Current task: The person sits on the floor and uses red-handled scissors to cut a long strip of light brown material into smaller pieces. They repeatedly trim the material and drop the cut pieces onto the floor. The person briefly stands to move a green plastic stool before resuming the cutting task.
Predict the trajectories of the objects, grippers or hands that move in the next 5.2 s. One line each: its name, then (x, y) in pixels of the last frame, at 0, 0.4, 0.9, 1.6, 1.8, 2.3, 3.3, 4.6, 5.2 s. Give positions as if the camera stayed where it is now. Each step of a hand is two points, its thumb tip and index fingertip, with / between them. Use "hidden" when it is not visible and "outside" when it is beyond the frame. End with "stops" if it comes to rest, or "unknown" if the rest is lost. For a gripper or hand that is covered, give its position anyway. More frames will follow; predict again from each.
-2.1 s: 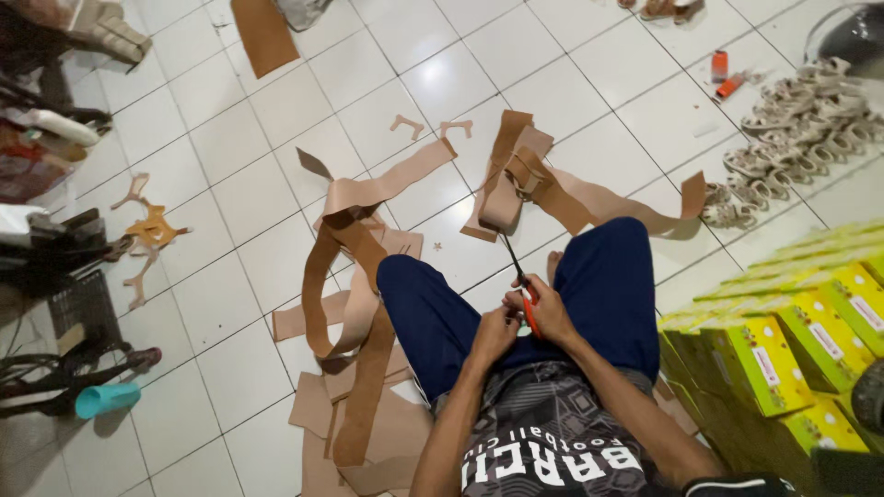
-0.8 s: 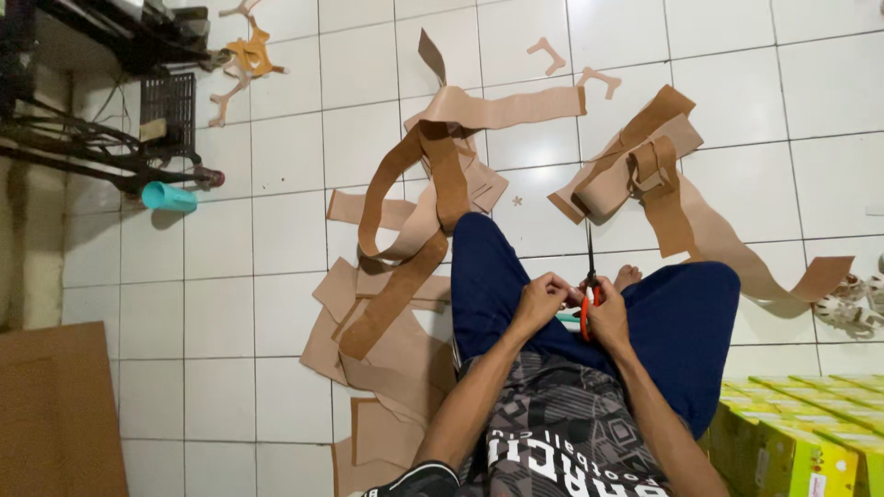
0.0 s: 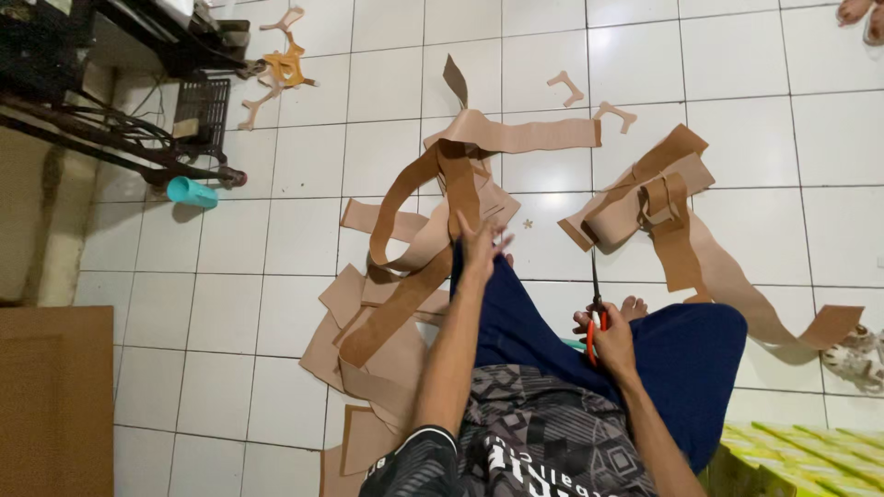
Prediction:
red-handled scissors: (597, 306) (601, 307) (603, 307) (590, 308) (586, 309) (584, 314) (619, 295) (739, 255) (816, 334)
long light brown strip with notched end: (722, 271) (722, 271) (722, 271) (722, 271) (722, 271) (722, 271) (722, 271) (701, 229) (634, 288)
left hand: (505, 215)/(478, 202) (588, 305)/(593, 293) (585, 313)/(589, 309) (574, 313)/(577, 309) (570, 315)/(574, 310) (568, 318)/(571, 317) (567, 304)/(574, 298) (620, 279)/(625, 220) (727, 290)/(688, 283)
right hand: (570, 304)/(580, 297) (573, 302)/(581, 296) (579, 304)/(586, 296) (564, 301)/(573, 293) (560, 299)/(570, 294) (561, 307)/(572, 303) (598, 282)/(608, 282) (709, 238)/(721, 253) (837, 331)/(818, 310)

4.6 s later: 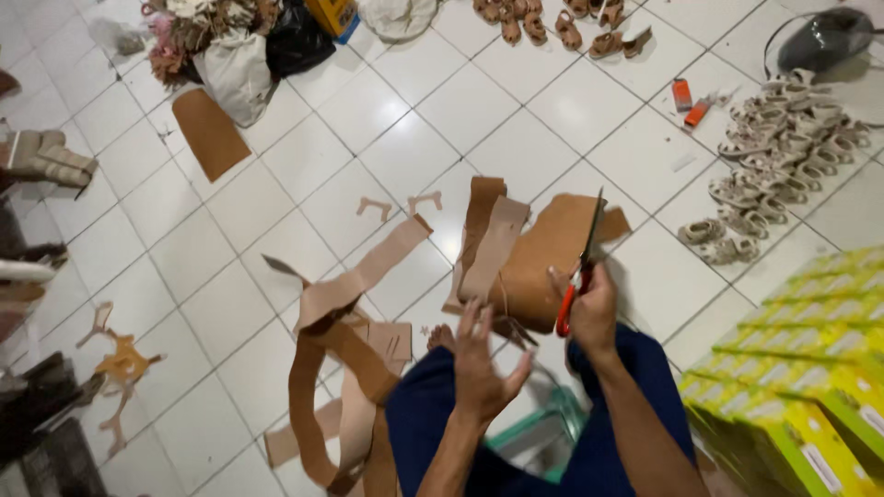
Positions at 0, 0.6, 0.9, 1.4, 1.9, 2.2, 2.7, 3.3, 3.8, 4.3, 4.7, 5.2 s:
red-handled scissors: (581, 266) (673, 303) (654, 338) (630, 383) (668, 392) (597, 405) (651, 388) (594, 437) (590, 487) (587, 448) (559, 476) (548, 468)
long light brown strip with notched end: (548, 251) (542, 364) (703, 410) (581, 379) (552, 380) (556, 375) (548, 358) (530, 384) (529, 400) (542, 348) (551, 365) (557, 375)
left hand: (522, 353)/(482, 311) (579, 350)/(552, 361) (693, 486)/(715, 418) (523, 440)/(505, 388) (517, 417)/(501, 390) (514, 406)/(494, 386) (522, 398)/(513, 371) (468, 433)/(470, 410) (454, 440)/(462, 425) (495, 374)/(496, 362) (507, 405)/(502, 386) (516, 424)/(511, 406)
right hand: (552, 270)/(570, 273) (681, 293)/(658, 283) unknown

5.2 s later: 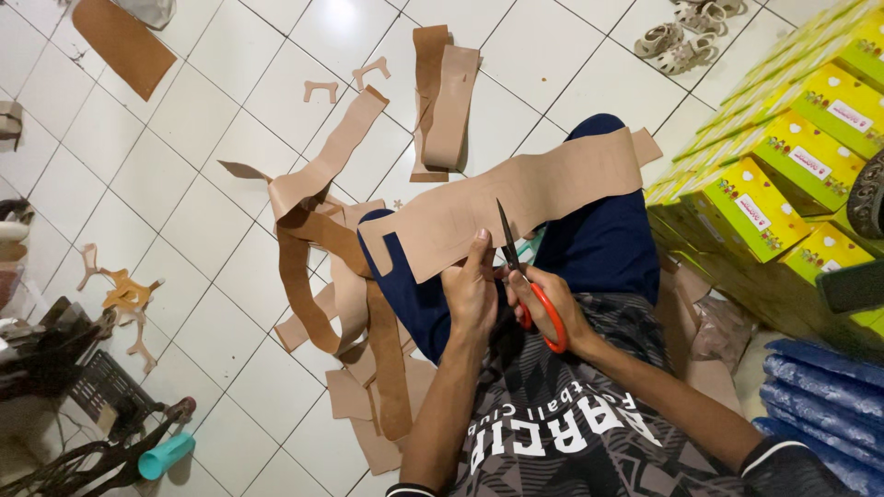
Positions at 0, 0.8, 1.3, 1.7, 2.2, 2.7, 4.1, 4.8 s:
red-handled scissors: (515, 266) (519, 267) (510, 248) (522, 250) (521, 245) (526, 240) (536, 259) (532, 267)
long light brown strip with notched end: (518, 193) (516, 191) (528, 199) (540, 189) (554, 177) (558, 174) (557, 178) (550, 182)
left hand: (481, 236)/(477, 227) (429, 216)/(427, 209) (451, 231)/(447, 219) (470, 229)/(453, 202) (465, 202)/(448, 170) (476, 203)/(463, 171) (484, 231)/(483, 217) (485, 230)/(467, 197)
right hand: (515, 274)/(506, 293) (523, 280)/(514, 295) (511, 256)/(502, 271) (516, 261)/(523, 276) (520, 256)/(515, 265) (515, 253)/(525, 262) (527, 267)/(521, 282) (524, 279)/(514, 280)

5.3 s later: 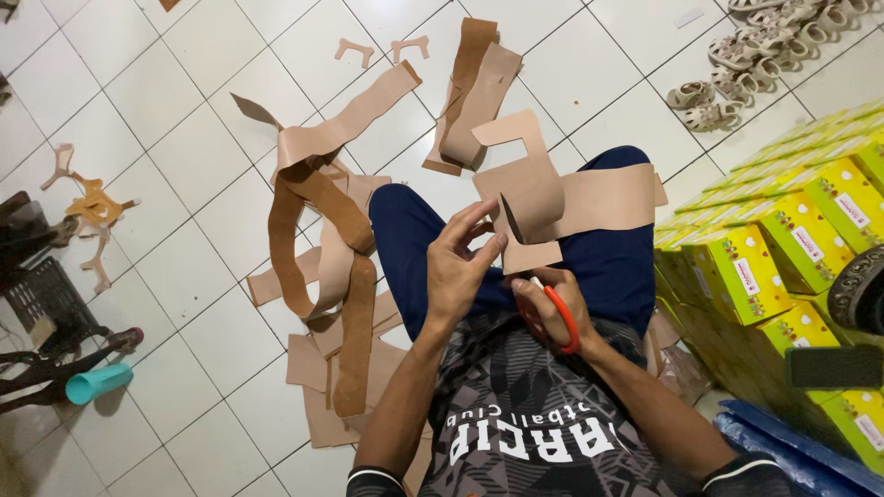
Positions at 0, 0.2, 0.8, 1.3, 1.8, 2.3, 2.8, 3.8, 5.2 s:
red-handled scissors: (533, 276) (532, 280) (537, 287) (517, 271) (512, 277) (509, 277) (504, 278) (513, 254) (510, 255)
long light brown strip with notched end: (569, 200) (568, 200) (566, 204) (563, 207) (552, 205) (552, 202) (556, 207) (587, 203) (587, 203)
small U-shaped light brown piece: hidden hidden hidden hidden hidden hidden hidden (439, 276) (424, 211)
left hand: (505, 238)/(493, 201) (490, 225)/(483, 195) (498, 241)/(475, 200) (476, 237)/(476, 215) (474, 245)/(471, 227) (477, 252)/(473, 237) (463, 249)/(467, 233) (460, 251)/(455, 243) (467, 211)/(443, 175)
right hand: (518, 282)/(512, 292) (516, 286)/(508, 292) (513, 285)/(516, 300) (507, 286)/(490, 282) (508, 285)/(492, 294) (502, 287)/(491, 302) (497, 287)/(501, 309) (496, 270)/(501, 276) (501, 270)/(492, 256)

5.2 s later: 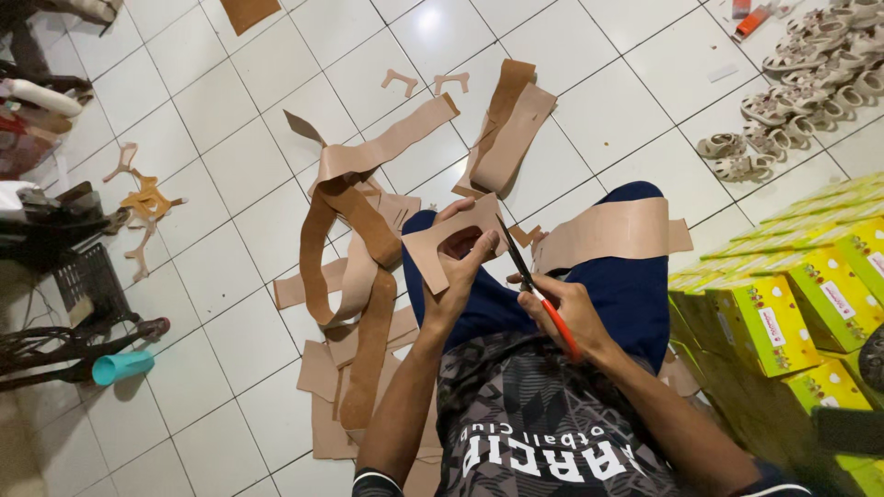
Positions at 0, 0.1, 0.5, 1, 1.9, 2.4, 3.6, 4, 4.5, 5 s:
red-handled scissors: (529, 282) (531, 282) (538, 289) (553, 283) (555, 277) (559, 274) (553, 286) stops
small U-shaped light brown piece: (450, 231) (450, 232) (460, 237) (494, 260) (497, 263) (493, 234) (513, 203) (525, 211) (527, 216) (535, 234)
left hand: (492, 234)/(472, 199) (494, 235)/(473, 201) (491, 228)/(484, 212) (525, 255)/(519, 241) (529, 261)/(523, 242) (524, 252)/(523, 224) (523, 255)/(509, 201) (524, 249)/(520, 216) (531, 253)/(525, 226) (536, 251)/(527, 219)
right hand: (519, 294)/(512, 280) (521, 293)/(514, 285) (529, 299)/(522, 302) (542, 294)/(542, 315) (544, 286)/(535, 294) (547, 291)/(537, 283) (545, 301)/(538, 299) (540, 298)/(525, 287) (542, 303)/(535, 315) (540, 291)/(544, 308)

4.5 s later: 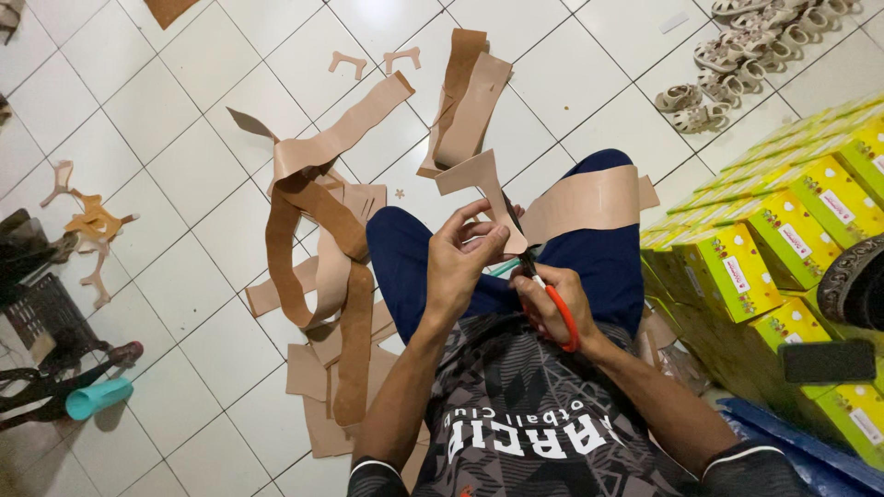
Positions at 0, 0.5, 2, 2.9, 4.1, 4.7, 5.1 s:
red-handled scissors: (530, 268) (533, 262) (530, 250) (522, 254) (520, 260) (525, 256) (527, 254)
small U-shaped light brown piece: (493, 193) (503, 211) (525, 255) (474, 229) (444, 236) (462, 244) (471, 246)
left hand: (502, 231)/(493, 204) (506, 229)/(493, 197) (506, 239)/(499, 219) (490, 254)/(468, 219) (473, 219)/(475, 203) (492, 226)/(492, 209) (496, 228)/(495, 213)
right hand: (518, 279)/(513, 292) (515, 268)/(521, 284) (513, 263)/(506, 267) (515, 270)/(506, 275) (508, 269)/(510, 273) (519, 263)/(499, 271) (517, 261)/(513, 284)

